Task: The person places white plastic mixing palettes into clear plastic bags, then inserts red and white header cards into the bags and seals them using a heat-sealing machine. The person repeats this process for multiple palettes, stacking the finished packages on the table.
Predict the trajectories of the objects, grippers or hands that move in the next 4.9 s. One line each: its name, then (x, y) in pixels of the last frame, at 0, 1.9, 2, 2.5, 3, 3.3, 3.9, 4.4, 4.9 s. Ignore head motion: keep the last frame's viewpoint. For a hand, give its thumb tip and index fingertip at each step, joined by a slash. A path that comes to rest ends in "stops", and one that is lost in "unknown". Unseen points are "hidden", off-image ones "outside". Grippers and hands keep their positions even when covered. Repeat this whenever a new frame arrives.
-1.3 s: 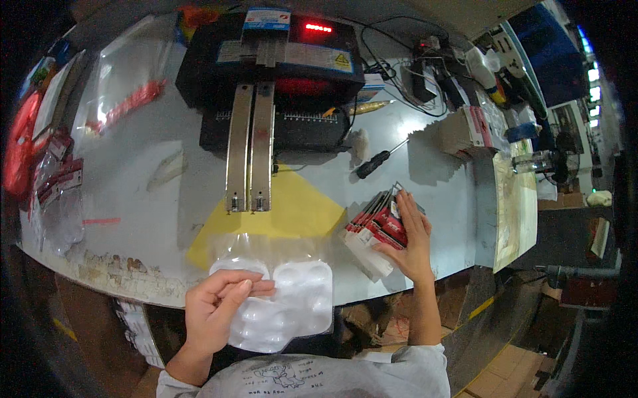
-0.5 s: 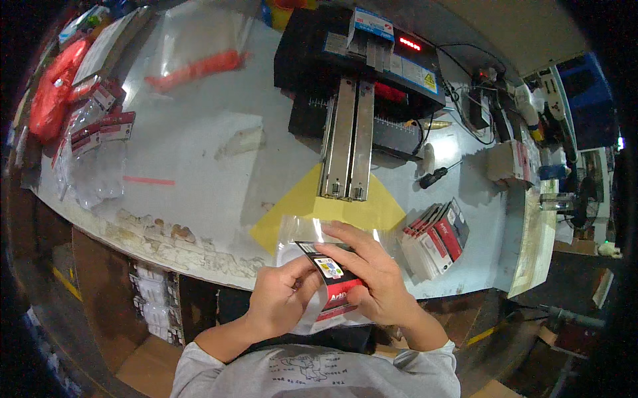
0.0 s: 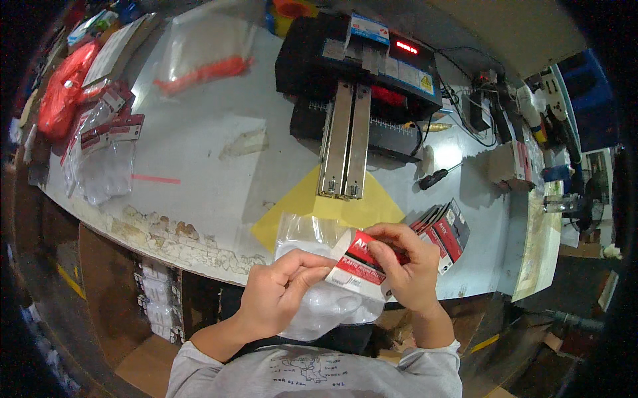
bagged white palette: (317, 307) (314, 298) (312, 301) (318, 306) (312, 295) (309, 299) (318, 245) (240, 243) (223, 250)
red and white header card: (361, 265) (336, 234) (338, 238) (346, 243) (329, 230) (325, 235) (327, 181) (251, 188) (227, 187)
left hand: (321, 271)/(325, 264) (284, 251)/(288, 252) (285, 254)/(290, 255) (298, 261)/(301, 260) (277, 245)/(283, 243) (278, 249)/(282, 252) (294, 195)/(292, 206) (215, 196)/(216, 212) (194, 197)/(201, 211)
right hand: (369, 246)/(368, 234) (370, 247)/(367, 245) (377, 240)/(373, 235) (375, 230)/(372, 229) (363, 259)/(351, 261) (358, 264)/(352, 271) (361, 206)/(353, 218) (469, 235)/(455, 243) (448, 242)/(458, 235)

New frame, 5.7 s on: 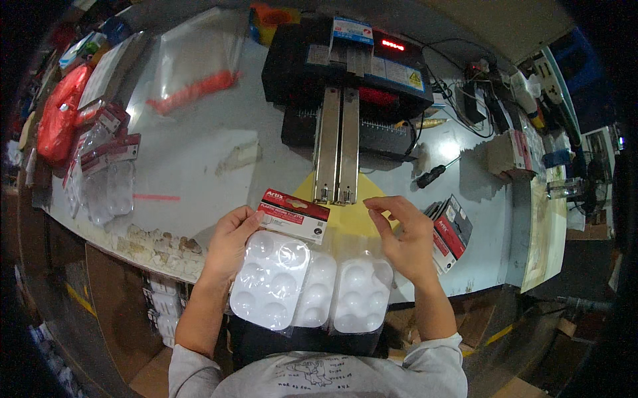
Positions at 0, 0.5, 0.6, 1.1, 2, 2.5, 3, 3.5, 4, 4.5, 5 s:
bagged white palette: (270, 280) (287, 270) (294, 263) (300, 254) (293, 254) (203, 239) (197, 241) stops
red and white header card: (293, 215) (301, 203) (297, 195) (302, 189) (299, 189) (195, 189) (186, 189) stops
bagged white palette: (315, 291) (315, 291) (315, 291) (315, 291) (315, 291) (315, 291) (312, 311) (313, 310) (311, 304) (313, 261) (294, 254)
red and white header card: hidden hidden hidden hidden hidden (446, 229) (389, 241) (338, 266) (319, 240) (319, 194) (297, 189)
left hand: (260, 212)/(261, 226) (273, 210)/(271, 215) (275, 205)/(271, 211) (276, 198)/(273, 203) (275, 197)/(271, 202) (214, 216)/(196, 203) (300, 272)/(301, 273) (310, 278)/(311, 279) (277, 256)/(290, 260) (287, 205)/(288, 214) (267, 197)/(271, 202)
right hand: (376, 213)/(372, 202) (384, 222)/(379, 214) (387, 222)/(383, 214) (374, 190)/(374, 182) (391, 185)/(392, 173) (433, 244)/(462, 212) (377, 265)/(398, 230) (336, 264)/(345, 252) (359, 268)/(352, 271) (353, 218)/(348, 226) (385, 211)/(380, 212)

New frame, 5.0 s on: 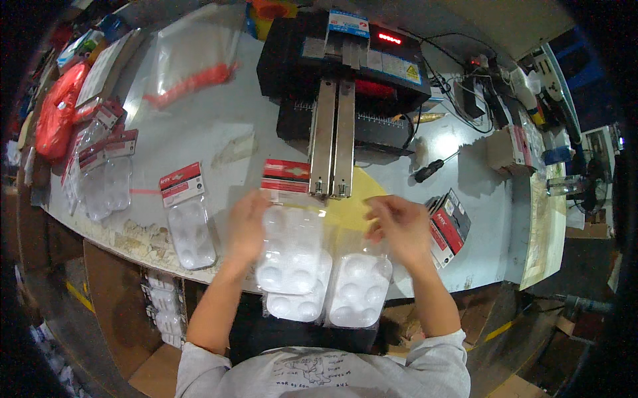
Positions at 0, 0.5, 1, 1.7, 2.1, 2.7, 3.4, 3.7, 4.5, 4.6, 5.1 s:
bagged white palette: (289, 249) (285, 248) (287, 246) (198, 228) stops
red and white header card: (293, 183) (290, 182) (290, 181) (179, 181) stops
bagged white palette: (299, 299) (299, 299) (299, 299) (299, 299) (300, 283) (312, 294) (300, 292) (305, 287) (292, 248) stops
red and white header card: hidden hidden hidden (449, 222) (409, 231) (337, 238) (318, 229) (315, 220) (298, 181) stops
left hand: (263, 191)/(267, 197) (260, 190)/(267, 200) (261, 191)/(269, 200) (231, 224)/(215, 215) (278, 246)/(269, 243) (300, 259)/(296, 250) (274, 243)/(280, 245) (280, 229)/(280, 238) (267, 191)/(270, 201) stops
right hand: (381, 205)/(376, 206) (402, 192)/(401, 183) (357, 170)/(359, 165) (435, 231)/(458, 206) (400, 250)/(415, 211) (330, 240)/(340, 222) (356, 253)/(351, 260) (351, 234)/(348, 247) (372, 183)/(368, 181) (367, 180)/(363, 174) (359, 172)/(356, 165)

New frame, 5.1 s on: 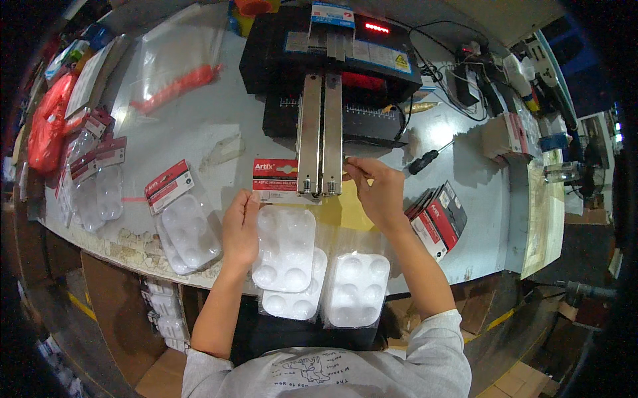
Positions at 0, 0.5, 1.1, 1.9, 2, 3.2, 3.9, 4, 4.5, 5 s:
bagged white palette: (283, 248) (284, 247) (209, 225) stops
red and white header card: (286, 181) (287, 181) (195, 174) stops
bagged white palette: (293, 299) (293, 299) (295, 281) (305, 297) (298, 292) (301, 293) (305, 248) (305, 248) (286, 249) (284, 249)
red and white header card: hidden hidden (443, 219) (332, 246) (316, 237) (309, 234) (307, 182) (306, 181) (284, 181) (281, 181)
left hand: (254, 193)/(259, 203) (246, 196)/(249, 205) (280, 241)/(269, 238) (287, 259)/(292, 260) (273, 252)/(281, 254) (269, 250)/(273, 260) (276, 197)/(278, 208) (275, 196)/(279, 206) (252, 197)/(258, 203) (249, 195)/(260, 205)
right hand: (350, 167)/(347, 160) (384, 177)/(390, 161) (429, 231)/(447, 203) (341, 253)/(349, 233) (347, 256)/(350, 249) (344, 265)/(345, 269) (342, 200)/(335, 209) (341, 199)/(334, 208) (352, 165)/(348, 160) (349, 167)/(345, 158)

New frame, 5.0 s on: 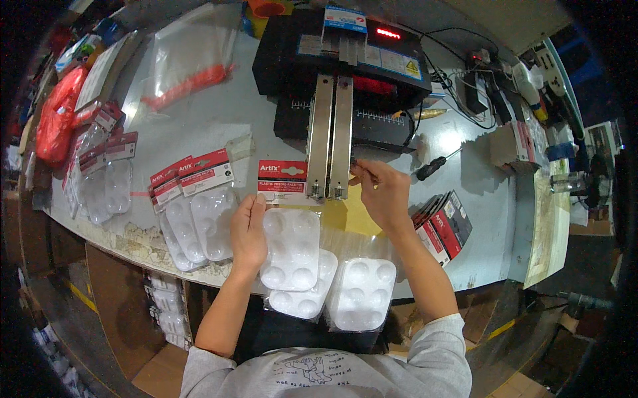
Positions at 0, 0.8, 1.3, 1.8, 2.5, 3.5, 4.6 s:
bagged white palette: (290, 250) (221, 227) (221, 227) (221, 227) (221, 227) (221, 227) hidden
red and white header card: (290, 182) (215, 173) (215, 173) (215, 173) (215, 173) (215, 173) hidden
bagged white palette: (302, 298) (304, 281) (303, 301) (308, 296) (309, 250) (286, 246) (220, 226)
red and white header card: hidden (451, 223) (341, 248) (334, 243) (312, 186) (289, 183) (214, 172)
bagged white palette: hidden hidden hidden hidden (300, 296) (300, 296) (287, 286)
left hand: (258, 195)/(268, 205) (290, 237)/(282, 233) (307, 265)/(311, 264) (294, 256)/(297, 255) (283, 201)/(284, 208) (260, 193)/(264, 202) (270, 238)/(272, 237)
right hand: (357, 170)/(354, 162) (440, 236)/(461, 210) (339, 248)/(345, 240) (350, 251)/(356, 239) (350, 209)/(343, 217) (360, 169)/(355, 162) (433, 233)/(455, 206)

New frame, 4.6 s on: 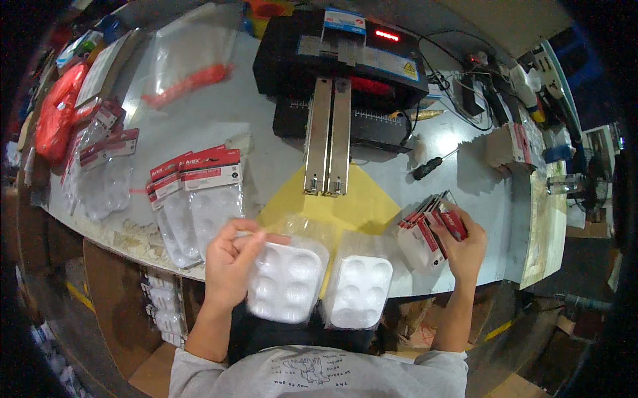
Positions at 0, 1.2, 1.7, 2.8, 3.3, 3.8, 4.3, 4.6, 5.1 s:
bagged white palette: (284, 283) (297, 286) (305, 246) (273, 248) (189, 222) stops
red and white header card: (450, 221) (309, 224) (310, 182) (273, 182) (172, 170) stops
bagged white palette: hidden hidden (300, 285) (300, 285) (296, 273) (310, 304) (308, 304) (295, 287) (303, 255)
red and white header card: hidden hidden hidden hidden (439, 223) (357, 250) (339, 256) (307, 227) (305, 192)
left hand: (267, 235)/(270, 234) (275, 234)/(282, 240) (284, 193)/(287, 200) (238, 195)/(240, 197) (285, 239)/(271, 233) (309, 269)/(313, 265) (306, 264)/(308, 266) (267, 241)/(278, 243) (274, 205)/(279, 213)
right hand: (429, 232)/(451, 206) (345, 246)/(344, 253) (346, 201)/(341, 206) (410, 198)/(422, 176) (420, 237)/(454, 201) (352, 256)/(365, 232) (326, 260)/(342, 243) (347, 254)/(348, 257) (343, 211)/(338, 217)

